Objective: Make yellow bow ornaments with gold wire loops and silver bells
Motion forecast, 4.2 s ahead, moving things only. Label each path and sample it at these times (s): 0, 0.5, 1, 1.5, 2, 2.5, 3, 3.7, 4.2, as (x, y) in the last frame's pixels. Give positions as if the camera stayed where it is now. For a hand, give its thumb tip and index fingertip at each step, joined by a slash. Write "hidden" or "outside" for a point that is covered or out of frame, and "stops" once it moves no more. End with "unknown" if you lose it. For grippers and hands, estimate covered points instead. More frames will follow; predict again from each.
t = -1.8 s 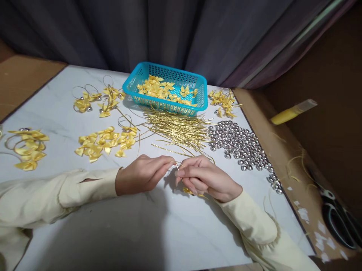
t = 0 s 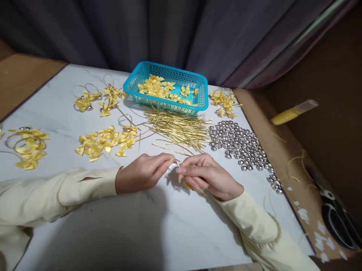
yellow bow with gold wire loop: (189, 185) (188, 185) (195, 183) (203, 168) (212, 165) (201, 171) (198, 175) (182, 152) hidden
short gold wire piece: (176, 163) (176, 163) (174, 157) (176, 161) (112, 82) outside hidden hidden hidden
left hand: (171, 163)/(174, 162) (170, 168)/(172, 168) (169, 161)/(173, 160) (168, 161)/(175, 163) (104, 77)/(113, 91) outside unknown
right hand: (178, 169)/(179, 180) (175, 165)/(178, 178) (180, 160)/(180, 170) (198, 146)/(197, 152) (215, 137)/(210, 138) (202, 139)/(196, 149) (201, 148)/(194, 154) unknown

